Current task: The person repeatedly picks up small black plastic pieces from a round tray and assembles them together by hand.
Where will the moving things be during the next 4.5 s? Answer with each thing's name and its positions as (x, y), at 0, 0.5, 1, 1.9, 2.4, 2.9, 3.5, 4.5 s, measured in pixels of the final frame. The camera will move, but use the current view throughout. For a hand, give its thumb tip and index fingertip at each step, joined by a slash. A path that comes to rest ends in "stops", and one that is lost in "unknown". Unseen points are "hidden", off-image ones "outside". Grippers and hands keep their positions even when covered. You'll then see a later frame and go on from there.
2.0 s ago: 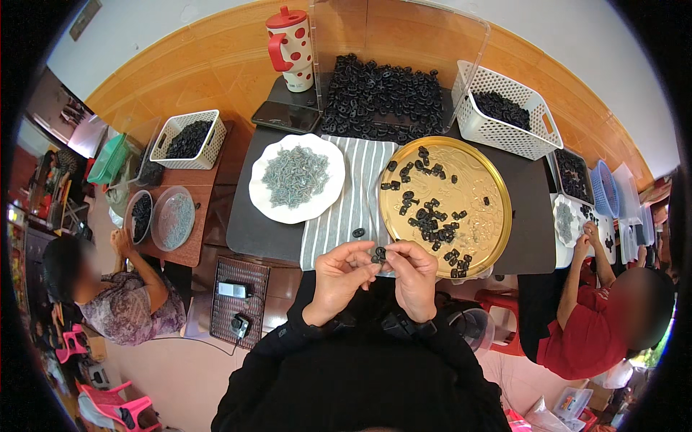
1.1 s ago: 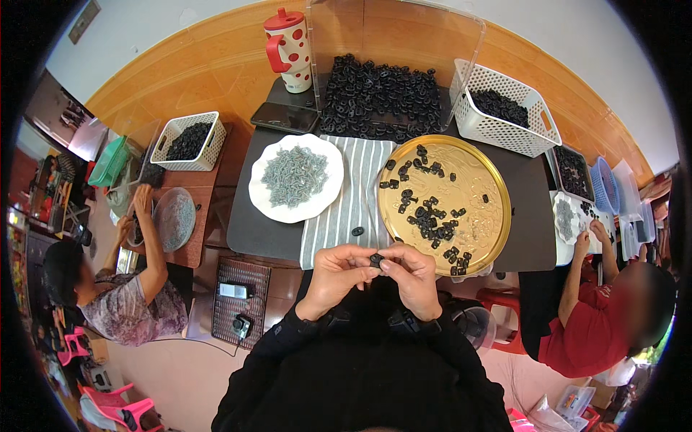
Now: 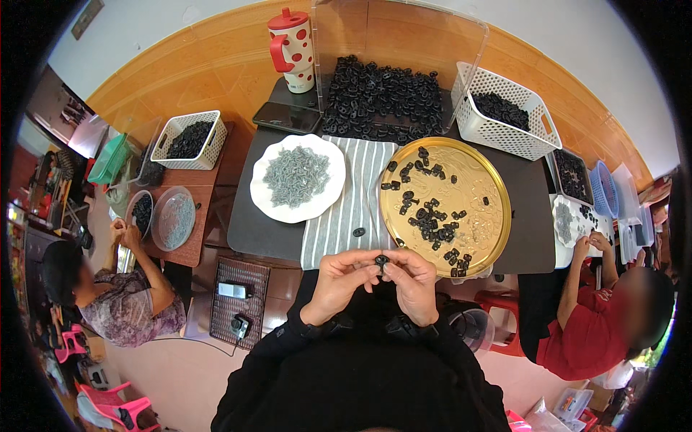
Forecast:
left hand: (375, 270)/(380, 253) (376, 266)/(379, 250) (376, 266)/(379, 249) (382, 272)/(386, 259) (384, 270)/(387, 261) (372, 265)/(376, 247) (357, 231)/(360, 220) (360, 230)/(362, 218)
right hand: (388, 265)/(385, 253) (390, 262)/(388, 254) (386, 268)/(388, 252) (393, 271)/(396, 260) (397, 269)/(399, 260) (520, 140)/(516, 131) (469, 225)/(470, 212) (419, 193)/(418, 187)

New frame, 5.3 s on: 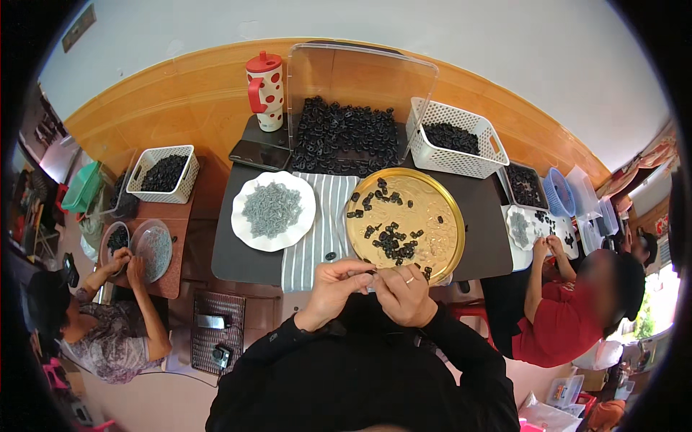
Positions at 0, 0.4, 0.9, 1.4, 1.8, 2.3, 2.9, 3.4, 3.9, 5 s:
small black plastic insert: (371, 272) (346, 265) (335, 261) (336, 262) (334, 261) hidden hidden hidden hidden (379, 259)
left hand: (367, 276)/(372, 265) (343, 268)/(345, 256) (334, 265)/(337, 256) (334, 265)/(336, 255) (332, 266)/(335, 255) (331, 263)/(337, 255) (365, 252)/(369, 242) (366, 250)/(368, 242) (364, 253)/(363, 244) (377, 264)/(385, 254)
right hand: (382, 287)/(380, 279) (381, 239)/(379, 234) (386, 242)/(382, 236) (368, 247)/(366, 245) (364, 251)/(365, 247) (400, 254)/(399, 252) (398, 265)/(396, 261) (391, 266)/(390, 262) (394, 268)/(394, 264) (391, 263)/(394, 254)

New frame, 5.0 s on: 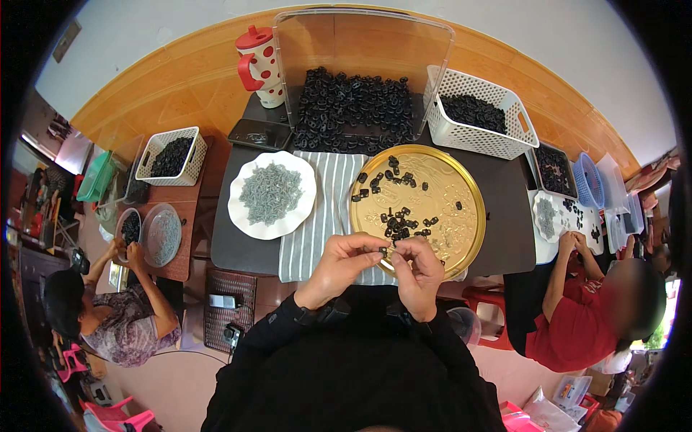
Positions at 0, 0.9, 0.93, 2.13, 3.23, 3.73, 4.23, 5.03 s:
small black plastic insert: (383, 251) (376, 262) (376, 262) (325, 257) (347, 262) (350, 262) (352, 263) (331, 263)
left hand: (380, 256)/(390, 244) (372, 266)/(384, 255) (372, 267)/(383, 256) (325, 264)/(327, 250) (348, 270)/(354, 252) (350, 271)/(357, 253) (354, 272)/(359, 254) (327, 268)/(331, 253)
right hand: (396, 256)/(399, 246) (386, 262)/(381, 254) (386, 262)/(381, 254) (362, 258)/(360, 250) (371, 257)/(368, 249) (368, 258)/(363, 250) (367, 262)/(363, 253) (382, 257)/(382, 246)

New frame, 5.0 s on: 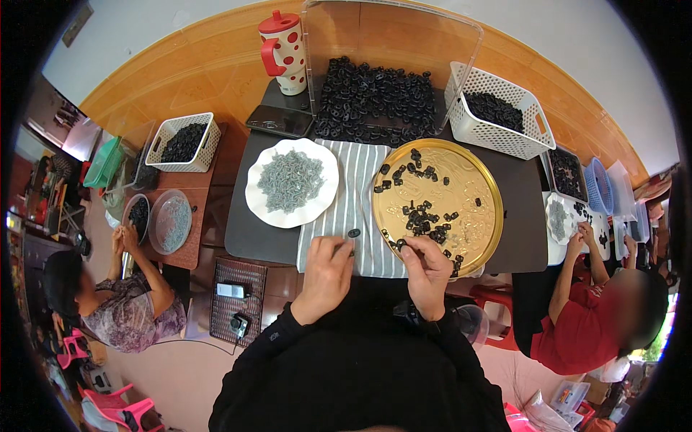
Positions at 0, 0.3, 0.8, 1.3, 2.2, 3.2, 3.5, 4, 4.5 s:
small black plastic insert: (351, 254) (358, 256) (371, 260) (372, 264) (377, 262) hidden hidden hidden hidden
black oval plastic shell: (401, 244) (391, 248) (383, 250) (379, 252) (379, 258) (378, 270) (383, 264) hidden hidden
left hand: (347, 259)/(352, 244) (346, 253)/(347, 242) (366, 260)/(372, 243) (369, 262)/(376, 246) (371, 263)/(375, 246) (373, 273)/(377, 263) (373, 267)/(378, 254) (367, 262)/(372, 249) (371, 262)/(376, 250)
right hand: (405, 249)/(406, 239) (397, 253)/(396, 243) (389, 254)/(388, 244) (387, 256)/(383, 247) (380, 269)/(381, 246) (381, 273)/(384, 258) (392, 271)/(389, 255) (466, 169)/(463, 161) (435, 186)/(438, 179)

